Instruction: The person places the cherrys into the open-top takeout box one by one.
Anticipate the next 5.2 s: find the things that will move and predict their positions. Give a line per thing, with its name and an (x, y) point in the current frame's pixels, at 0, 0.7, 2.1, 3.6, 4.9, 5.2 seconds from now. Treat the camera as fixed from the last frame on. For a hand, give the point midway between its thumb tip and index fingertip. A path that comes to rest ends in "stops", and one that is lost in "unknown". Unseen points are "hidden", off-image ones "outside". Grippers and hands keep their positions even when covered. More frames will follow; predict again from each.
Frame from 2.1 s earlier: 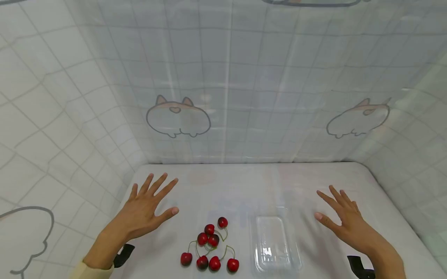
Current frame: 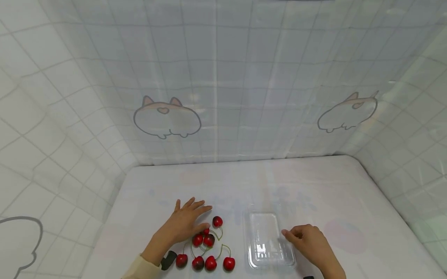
pair of red cherries with joined stems: (213, 226) (213, 226) (213, 226) (214, 226) (236, 215) (251, 217)
left hand: (203, 218) (207, 224) (209, 226) (214, 227) (235, 211) (250, 213)

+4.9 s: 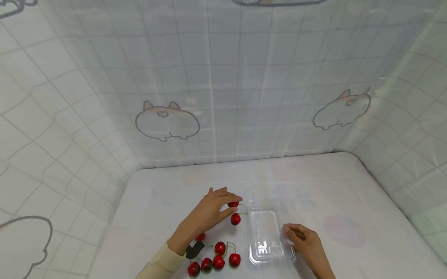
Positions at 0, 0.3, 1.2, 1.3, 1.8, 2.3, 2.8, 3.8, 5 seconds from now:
pair of red cherries with joined stems: (235, 212) (248, 213) (264, 235) (264, 235) (262, 239) (261, 239) (257, 236) stops
left hand: (233, 208) (248, 210) (267, 231) (267, 232) (266, 237) (265, 237) (259, 233) (231, 234) (223, 256)

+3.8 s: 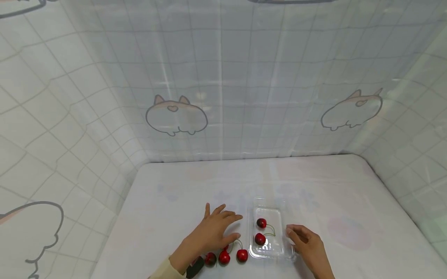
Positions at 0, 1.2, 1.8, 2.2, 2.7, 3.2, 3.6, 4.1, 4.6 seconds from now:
pair of red cherries with joined stems: (233, 256) (235, 250) (236, 248) (236, 247) (234, 239) (235, 222) (250, 221) (269, 224) (271, 227)
left hand: (236, 229) (227, 250) (228, 250) (227, 247) (225, 238) (225, 223) (240, 222) (260, 224) (263, 227)

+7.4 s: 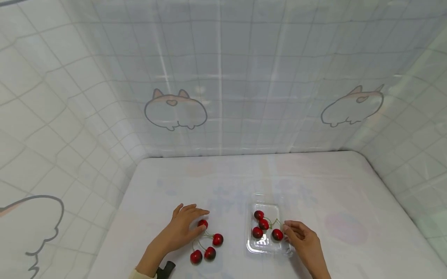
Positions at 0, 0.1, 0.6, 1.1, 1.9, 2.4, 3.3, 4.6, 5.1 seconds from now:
single red cherry: (203, 224) (203, 224) (203, 225) (203, 227) (202, 226) (204, 220) (241, 207) (273, 217) (271, 217)
left hand: (200, 223) (199, 226) (197, 229) (199, 231) (198, 230) (201, 223) (238, 212) (272, 220) (269, 221)

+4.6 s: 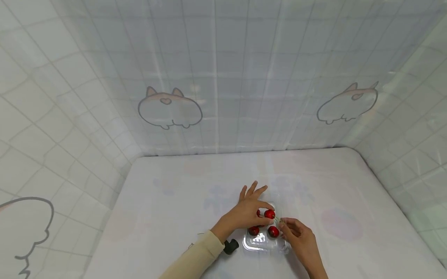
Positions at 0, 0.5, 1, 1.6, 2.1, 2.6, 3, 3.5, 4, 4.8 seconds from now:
left hand: (268, 218) (266, 219) (265, 218) (258, 212) (241, 205) (217, 206) (209, 218) (208, 231) (211, 239) (210, 239)

